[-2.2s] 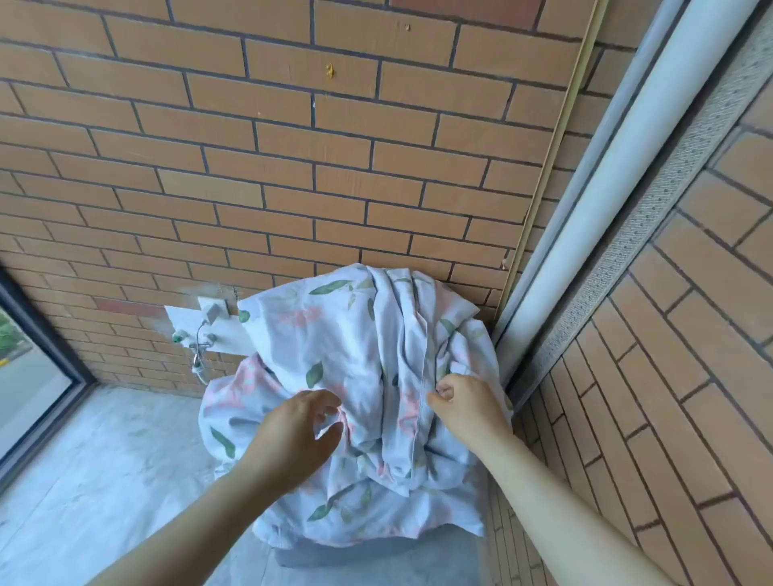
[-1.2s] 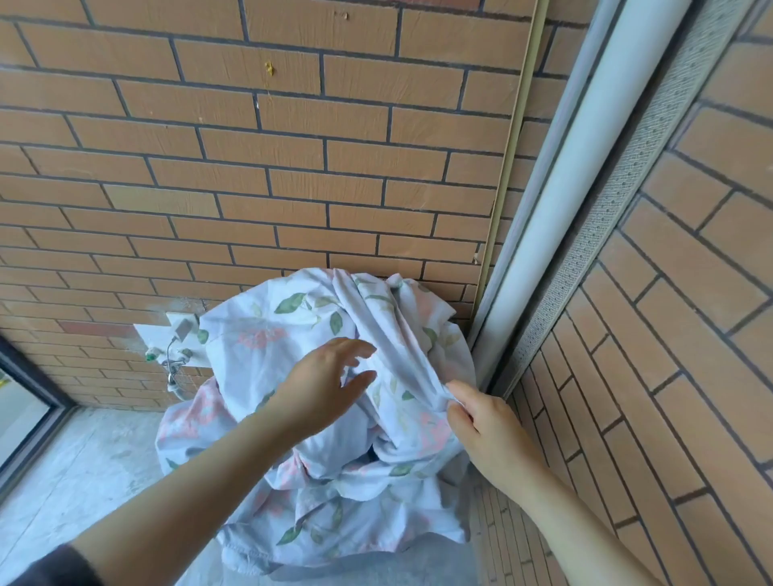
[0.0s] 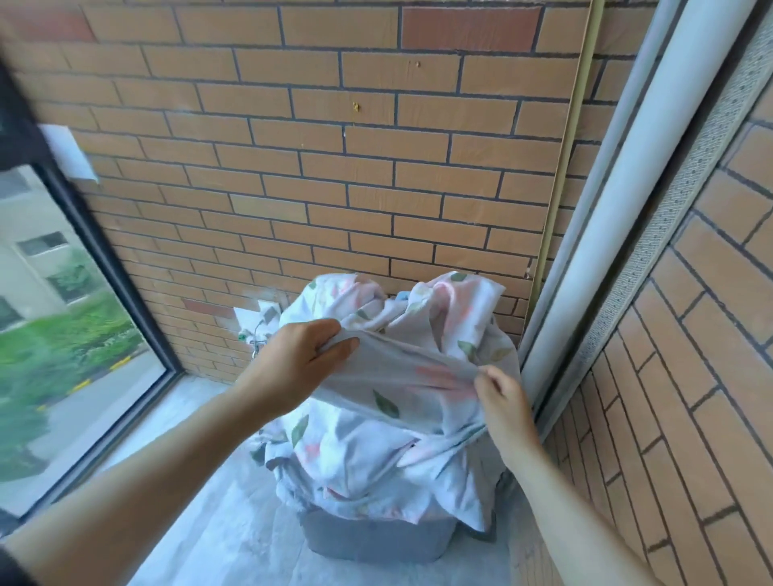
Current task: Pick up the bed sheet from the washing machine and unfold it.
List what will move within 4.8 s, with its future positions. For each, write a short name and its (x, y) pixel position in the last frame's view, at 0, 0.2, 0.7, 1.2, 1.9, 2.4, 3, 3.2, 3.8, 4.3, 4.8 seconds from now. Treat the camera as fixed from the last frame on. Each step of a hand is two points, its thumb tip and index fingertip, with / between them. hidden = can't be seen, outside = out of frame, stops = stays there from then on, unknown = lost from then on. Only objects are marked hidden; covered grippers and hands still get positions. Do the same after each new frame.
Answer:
white floral bed sheet: (393, 405) (368, 437) outside hidden hidden hidden hidden hidden outside hidden outside
left hand: (354, 339)/(315, 355) (306, 281)/(262, 305) unknown
right hand: (477, 376)/(479, 396) (497, 303)/(489, 326) unknown

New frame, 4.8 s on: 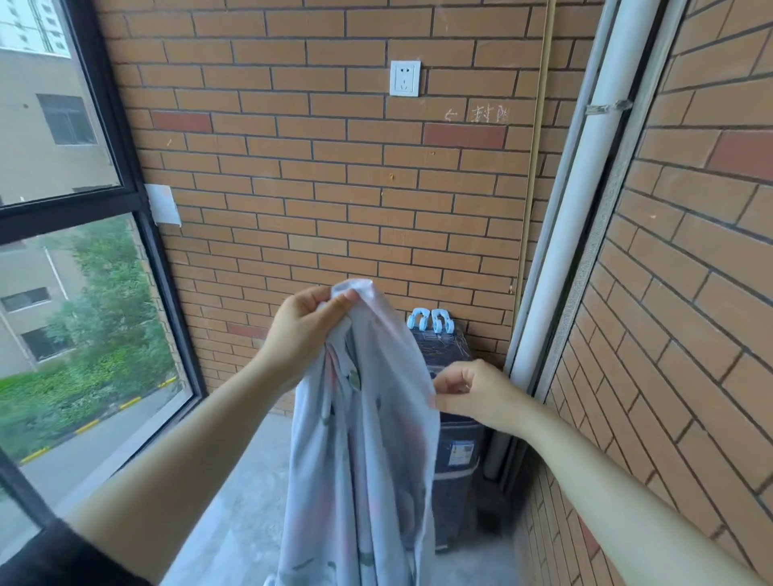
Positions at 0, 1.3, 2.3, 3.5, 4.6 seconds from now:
white floral bed sheet: (362, 447) (402, 374) (419, 375) (417, 399) (375, 447)
left hand: (353, 291)/(362, 307) (240, 221)/(229, 250) (403, 274)/(388, 301) (393, 260)/(379, 278) (356, 316)/(350, 323)
right hand: (425, 403)/(431, 404) (494, 263)/(513, 262) (440, 256)/(451, 261) (415, 300)/(418, 266) (374, 365)/(372, 319)

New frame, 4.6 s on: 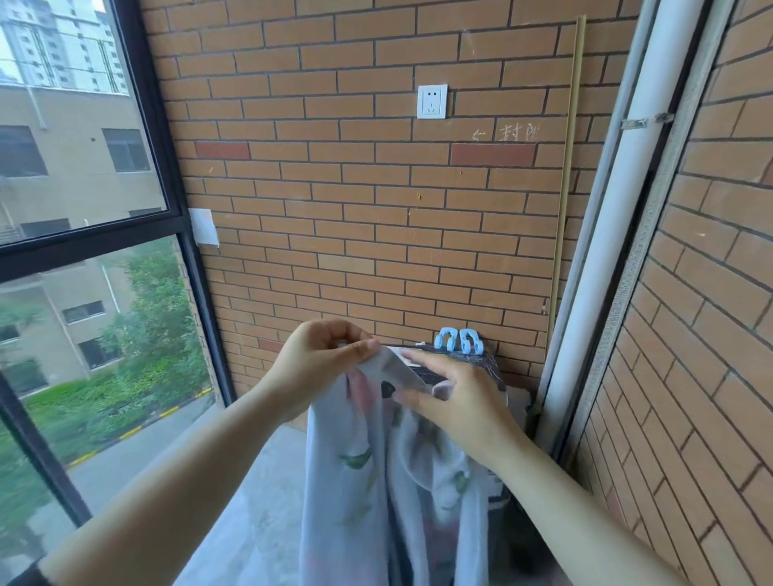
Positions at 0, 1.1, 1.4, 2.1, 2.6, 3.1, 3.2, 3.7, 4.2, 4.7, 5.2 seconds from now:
white floral bed sheet: (396, 483) (438, 422) (442, 395) (414, 424) (416, 477) (432, 505) (433, 507) (427, 430) (439, 506) (460, 525) (454, 497)
left hand: (378, 343)/(372, 351) (358, 267)/(329, 284) (385, 289)/(341, 295) (425, 314)/(378, 320) (400, 402)/(371, 421) (378, 443)/(365, 457) (380, 436)/(362, 450) (389, 284)/(340, 289) (423, 395)/(420, 398) (452, 464)/(407, 462) (379, 381)/(362, 378)
right hand: (396, 395)/(394, 348) (554, 305)/(563, 325) (599, 252)/(599, 262) (429, 337)/(420, 322) (444, 367)/(453, 390) (470, 370)/(475, 389) (486, 371)/(491, 391) (588, 273)/(586, 295) (486, 407)/(492, 366) (538, 400)/(532, 413) (567, 386)/(564, 399)

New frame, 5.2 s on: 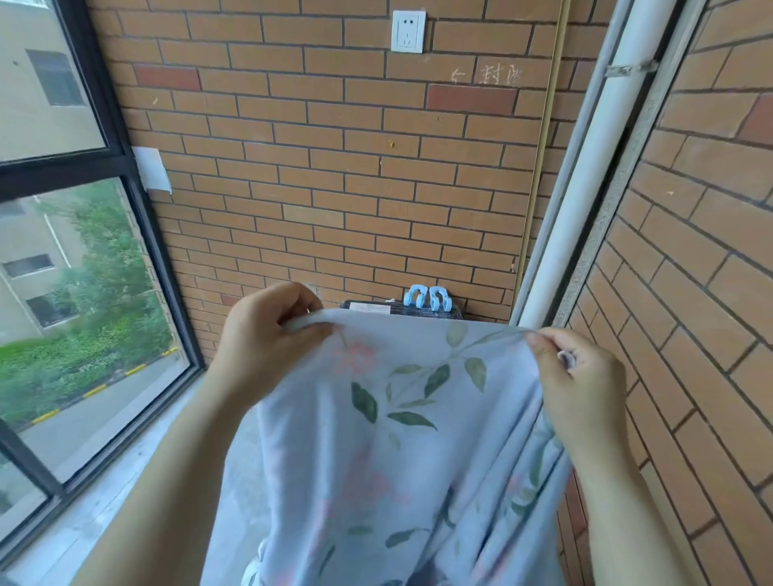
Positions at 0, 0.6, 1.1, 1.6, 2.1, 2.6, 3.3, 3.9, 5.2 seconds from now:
white floral bed sheet: (411, 447) (387, 467) (414, 466) (395, 460) (398, 460) (405, 461) (375, 486) (359, 451) (371, 487)
left hand: (335, 332)/(317, 330) (395, 361)/(390, 361) (351, 403)/(323, 408) (304, 355)/(281, 370) (327, 356)/(318, 344) (330, 345)/(289, 373) (362, 392)/(322, 404) (250, 321)/(240, 334) (346, 392)/(332, 398)
right hand: (530, 338)/(526, 350) (414, 385)/(406, 347) (508, 339)/(497, 354) (529, 338)/(517, 346) (536, 355)/(526, 356) (541, 351)/(533, 350) (439, 374)/(418, 372) (509, 343)/(516, 385) (425, 365)/(421, 383)

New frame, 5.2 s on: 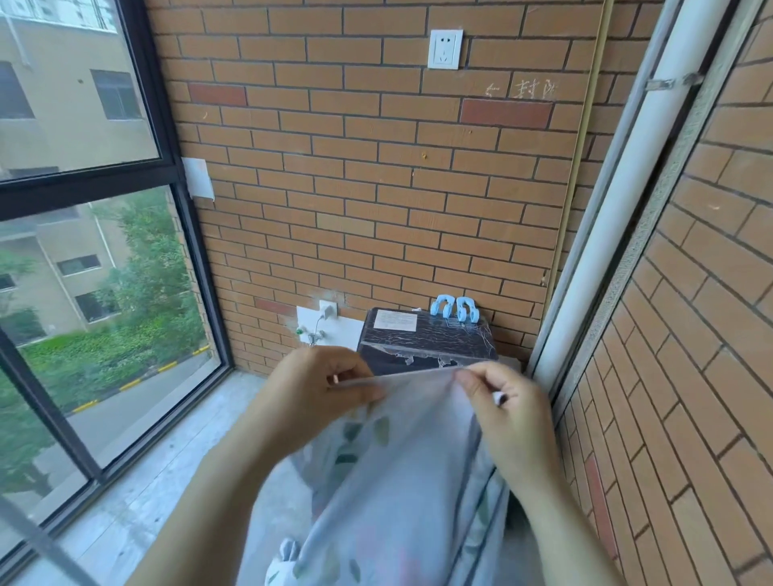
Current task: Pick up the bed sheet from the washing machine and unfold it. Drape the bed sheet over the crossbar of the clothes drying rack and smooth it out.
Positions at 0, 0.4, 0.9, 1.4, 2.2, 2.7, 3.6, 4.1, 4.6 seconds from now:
white floral bed sheet: (405, 483) (389, 444) (351, 498) (424, 509) (417, 479) (448, 453) (335, 438) (323, 480) hidden
left hand: (383, 391)/(370, 395) (290, 285)/(298, 286) (306, 331)/(302, 363) (412, 396)/(411, 393) (395, 365)/(391, 389) (419, 418)/(395, 435) (221, 338)/(216, 360) (51, 425)/(57, 449) unknown
right hand: (459, 370)/(454, 386) (468, 336)/(466, 349) (523, 335)/(509, 348) (466, 291)/(463, 321) (456, 369)/(463, 341) (575, 216)/(572, 269) (465, 296)/(445, 312) (423, 264)/(378, 257) outside

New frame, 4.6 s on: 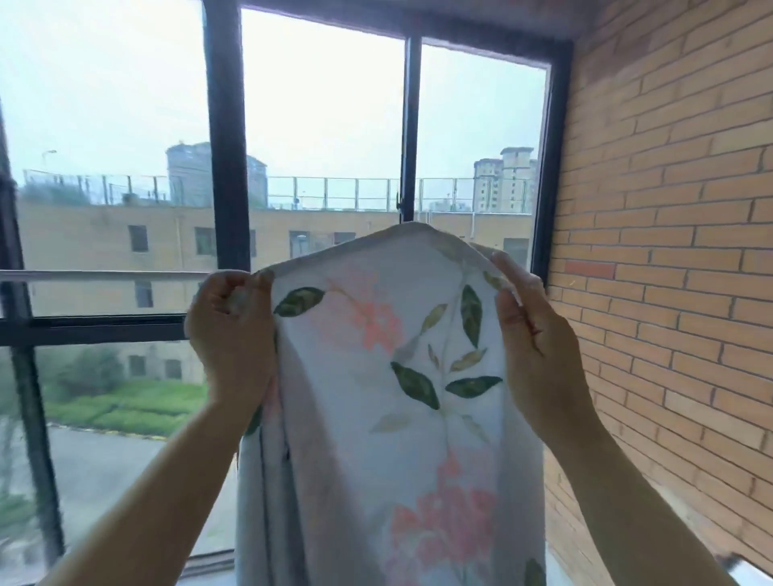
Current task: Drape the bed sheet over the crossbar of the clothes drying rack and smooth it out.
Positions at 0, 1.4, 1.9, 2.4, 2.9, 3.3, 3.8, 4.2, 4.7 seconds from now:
white floral bed sheet: (393, 411) (157, 275) (198, 301) (202, 327) (190, 334) (178, 350) (182, 368) (170, 360) (176, 336)
left hand: (263, 267)/(260, 286) (72, 169)/(68, 185) (154, 230)/(147, 235) (180, 254)/(162, 245) (190, 266)/(149, 274) (186, 266)/(148, 273) (186, 269)/(150, 273) (183, 261)/(144, 269) (170, 252)/(138, 274)
right hand: (501, 291)/(491, 254) (219, 213)/(229, 186) (255, 243)/(261, 232) (251, 256)/(263, 246) (255, 270)/(261, 258) (269, 341)/(298, 327) (259, 386)/(271, 380) (248, 305)/(248, 320) (263, 223)/(244, 222)

